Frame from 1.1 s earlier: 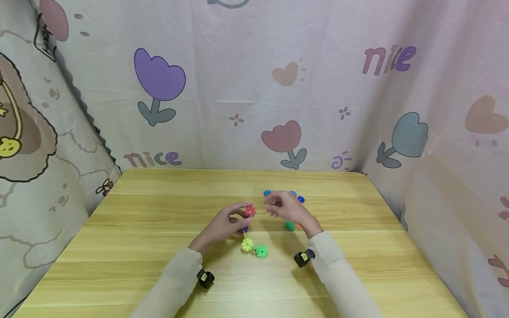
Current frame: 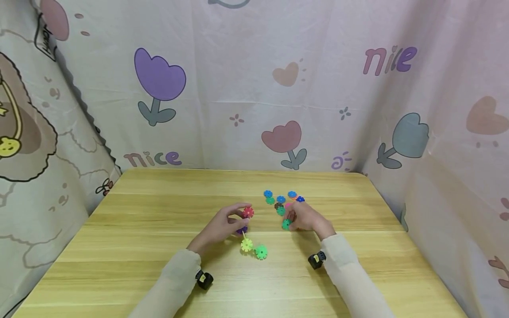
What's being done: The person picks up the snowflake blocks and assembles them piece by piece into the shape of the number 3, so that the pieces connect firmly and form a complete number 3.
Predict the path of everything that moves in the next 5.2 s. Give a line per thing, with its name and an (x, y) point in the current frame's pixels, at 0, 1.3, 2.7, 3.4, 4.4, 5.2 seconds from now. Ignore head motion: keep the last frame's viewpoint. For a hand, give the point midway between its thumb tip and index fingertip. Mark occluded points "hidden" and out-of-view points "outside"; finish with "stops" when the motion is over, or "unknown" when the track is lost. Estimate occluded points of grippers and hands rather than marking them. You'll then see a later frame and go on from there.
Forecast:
dark green snowflake block: (286, 224) (262, 210) (259, 212) (253, 212) (246, 214) (247, 215)
right hand: (283, 227) (257, 212) (254, 214) (265, 202) (286, 208) (280, 207)

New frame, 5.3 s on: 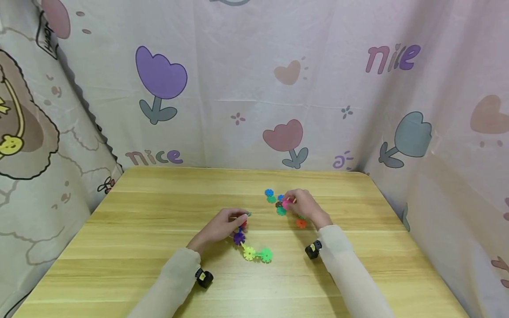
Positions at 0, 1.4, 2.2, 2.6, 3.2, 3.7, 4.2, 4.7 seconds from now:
pink snowflake block: (285, 204) (254, 209) (251, 209) stops
dark green snowflake block: (282, 211) (282, 211) (282, 211) (282, 211) (281, 210) (279, 212) (274, 207) (266, 206)
right hand: (280, 205) (246, 208) (251, 202) (266, 202) (275, 212) (274, 212) (268, 206) (261, 206)

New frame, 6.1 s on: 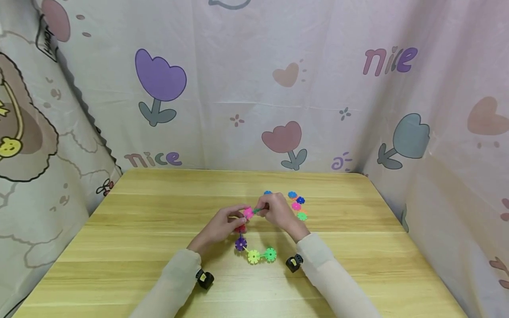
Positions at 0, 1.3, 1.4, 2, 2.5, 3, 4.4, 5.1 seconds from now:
brown snowflake block: hidden (279, 206) (280, 206) (279, 207) (278, 208) (275, 211) (267, 211) (264, 213)
right hand: (252, 214) (273, 204) (275, 205) (273, 210) (273, 212) (273, 211) (260, 209) (255, 211)

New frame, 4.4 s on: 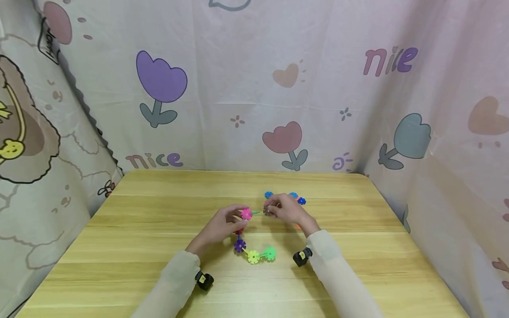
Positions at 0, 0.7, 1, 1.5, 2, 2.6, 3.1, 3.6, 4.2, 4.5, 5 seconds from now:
multicolored snowflake block chain: (240, 245) (240, 245) (240, 245) (239, 245) (236, 245) (227, 230) (224, 223) (225, 224) (228, 226) stops
dark green snowflake block: hidden hidden hidden hidden hidden hidden (242, 207) (244, 209) (249, 213) (249, 214) (251, 216)
pink snowflake block: (247, 214) (247, 214) (247, 214) (247, 215) (246, 215) (247, 207) (250, 207) (253, 212) (257, 216) (257, 217) (259, 220)
dark green snowflake block: (256, 214) (256, 213) (256, 214) (256, 215) (255, 215) (255, 210) (255, 214) (258, 219) (261, 224) (261, 226) (262, 229)
brown snowflake block: (268, 211) (265, 213) (263, 214) (263, 215) (262, 215) (262, 214) (260, 221) (262, 226) (263, 232) (264, 234) (264, 237)
right hand: (261, 210) (256, 211) (255, 213) (255, 213) (253, 215) (264, 208) (289, 211) (297, 216) (297, 219) stops

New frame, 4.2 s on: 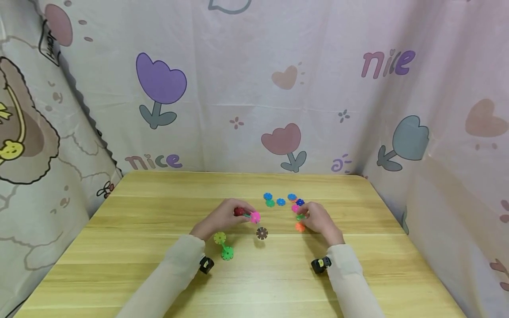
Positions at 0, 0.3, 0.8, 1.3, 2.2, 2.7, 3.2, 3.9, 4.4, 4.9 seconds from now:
pink snowflake block: (255, 217) (256, 218) (258, 221) (258, 222) (258, 224) (259, 226) (258, 229) (253, 233) stops
dark green snowflake block: (259, 225) (260, 227) (261, 230) (261, 231) (260, 233) (260, 235) (259, 239) (253, 242) stops
brown snowflake block: (262, 233) (263, 235) (263, 238) (262, 239) (262, 241) (261, 244) (259, 247) (252, 250) stops
light green snowflake block: (300, 218) (299, 218) (300, 218) (299, 220) (279, 214) (265, 218) (263, 223) (257, 227) hidden hidden
left hand: (248, 219) (248, 220) (250, 223) (251, 224) (251, 227) (252, 230) (251, 233) (246, 235) (247, 234) (248, 230)
right hand: (295, 220) (296, 221) (297, 221) (296, 219) (274, 214) (261, 220) (258, 225) (254, 229) (266, 213) (282, 216)

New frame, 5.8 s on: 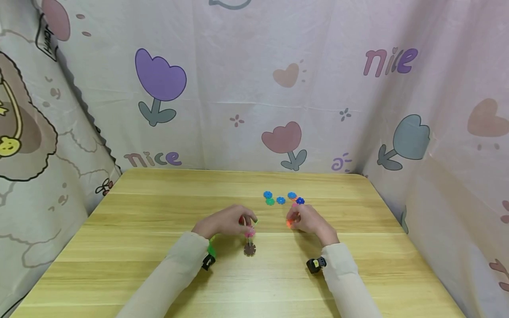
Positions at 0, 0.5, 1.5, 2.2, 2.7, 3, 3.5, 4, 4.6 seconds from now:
pink snowflake block: (250, 233) (252, 231) (252, 228) (247, 232) (245, 233) (242, 231) (243, 225) (244, 227) (246, 230)
dark green snowflake block: (250, 241) (253, 240) (251, 237) (244, 238) (242, 240) (240, 237) (244, 233) stops
brown snowflake block: (250, 249) (253, 248) (251, 245) (243, 246) (239, 247) (238, 244) (244, 240) (244, 242) (244, 245)
orange snowflake block: (290, 223) (291, 226) (265, 215) (259, 219) (257, 220) (256, 219) (254, 210) (255, 212) (257, 215)
left hand: (251, 229) (249, 230) (247, 233) (241, 232) (237, 231) (240, 231) (248, 218) (249, 218) (251, 223)
right hand: (285, 226) (285, 226) (259, 215) (253, 217) (253, 218) (249, 219) (270, 202) (293, 210) (295, 216)

